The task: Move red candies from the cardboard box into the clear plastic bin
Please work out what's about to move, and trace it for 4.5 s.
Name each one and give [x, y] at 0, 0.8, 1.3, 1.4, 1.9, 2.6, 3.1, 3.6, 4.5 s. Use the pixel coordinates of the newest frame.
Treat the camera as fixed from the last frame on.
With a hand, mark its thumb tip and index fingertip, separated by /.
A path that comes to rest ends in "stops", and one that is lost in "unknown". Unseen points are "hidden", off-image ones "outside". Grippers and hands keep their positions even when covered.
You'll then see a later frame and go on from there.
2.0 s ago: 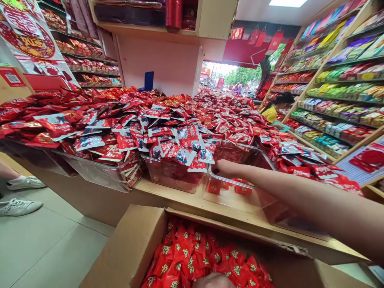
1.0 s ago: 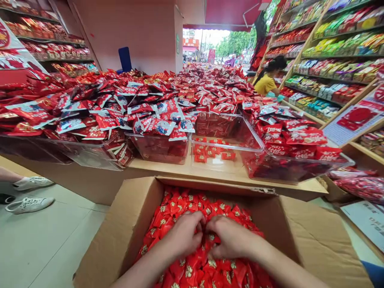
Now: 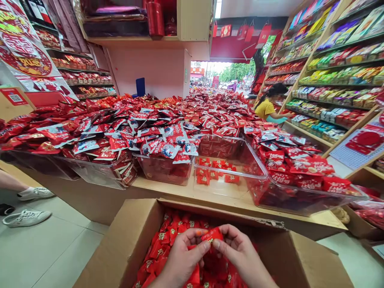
red candy with gold character: [212, 236] [210, 236] [206, 240] [207, 238] [213, 253] hidden hidden [203, 185] [203, 185]
red candy with gold character: hidden hidden hidden hidden hidden [212, 263] [206, 244] [201, 227] [205, 238]
left hand: [212, 240]/[209, 234] [211, 239]/[210, 239] [214, 247]/[212, 243] [213, 244]/[214, 239] [214, 266]/[209, 226] [202, 256]/[201, 238] [205, 251]/[200, 236] [189, 228]/[181, 209] [208, 238]/[199, 219]
right hand: [215, 239]/[216, 235] [224, 246]/[216, 248] [216, 245]/[213, 239] [216, 242]/[216, 243] [212, 256]/[209, 253] [213, 169]/[216, 169] [215, 190]/[215, 186] [211, 161]/[213, 161] [214, 237]/[213, 242]

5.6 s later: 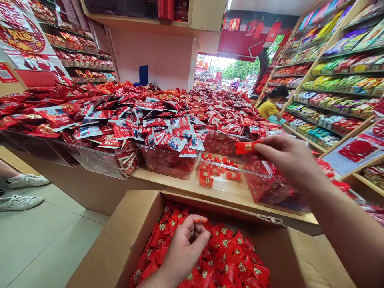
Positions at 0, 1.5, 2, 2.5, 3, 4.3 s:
red candy with gold character: [244, 148] [222, 179] stops

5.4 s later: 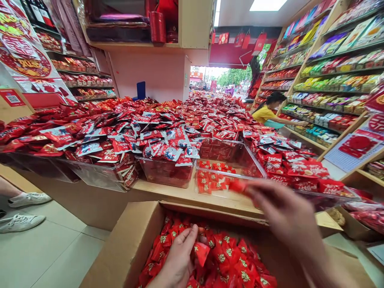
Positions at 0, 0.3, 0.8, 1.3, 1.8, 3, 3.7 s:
red candy with gold character: [238, 186] [232, 188] [225, 190] [221, 191] stops
red candy with gold character: [201, 252] [208, 250] [199, 236] [198, 228] [211, 246] [214, 248] [214, 253]
left hand: [197, 225]/[201, 231] [207, 242]/[201, 234] [201, 233]/[194, 224] [195, 226]/[189, 214] [210, 238]/[204, 239] [213, 240]/[209, 239] [220, 260]/[217, 246]
right hand: [248, 191]/[244, 184] [226, 178]/[224, 174] [224, 190]/[222, 181] [221, 176]/[223, 175] [218, 245]/[221, 250] [221, 244]/[222, 250] [215, 253]/[212, 239]

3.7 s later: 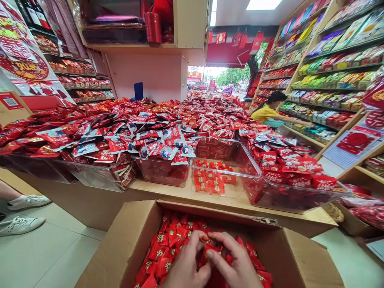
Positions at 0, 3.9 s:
left hand: [215, 257]/[213, 243] [187, 235]/[197, 229]
right hand: [210, 250]/[208, 237] [216, 260]/[210, 256]

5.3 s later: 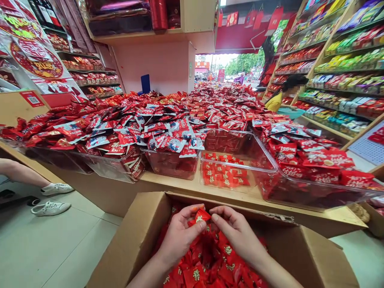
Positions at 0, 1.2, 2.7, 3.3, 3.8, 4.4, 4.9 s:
red candy with gold character: [202, 217] [199, 217] [238, 144] hidden hidden hidden hidden
red candy with gold character: hidden hidden hidden hidden hidden [218, 241] [218, 233]
left hand: [206, 222]/[204, 206] [209, 223]/[206, 216] [202, 215]/[202, 212] [208, 225]/[209, 224] [211, 229]/[211, 229] [224, 247]/[213, 236] [214, 228]/[207, 219]
right hand: [213, 214]/[209, 214] [211, 218]/[209, 212] [243, 155]/[242, 156] [247, 180]/[241, 176] [225, 154]/[229, 157] [214, 221]/[211, 217] [224, 222]/[220, 224]

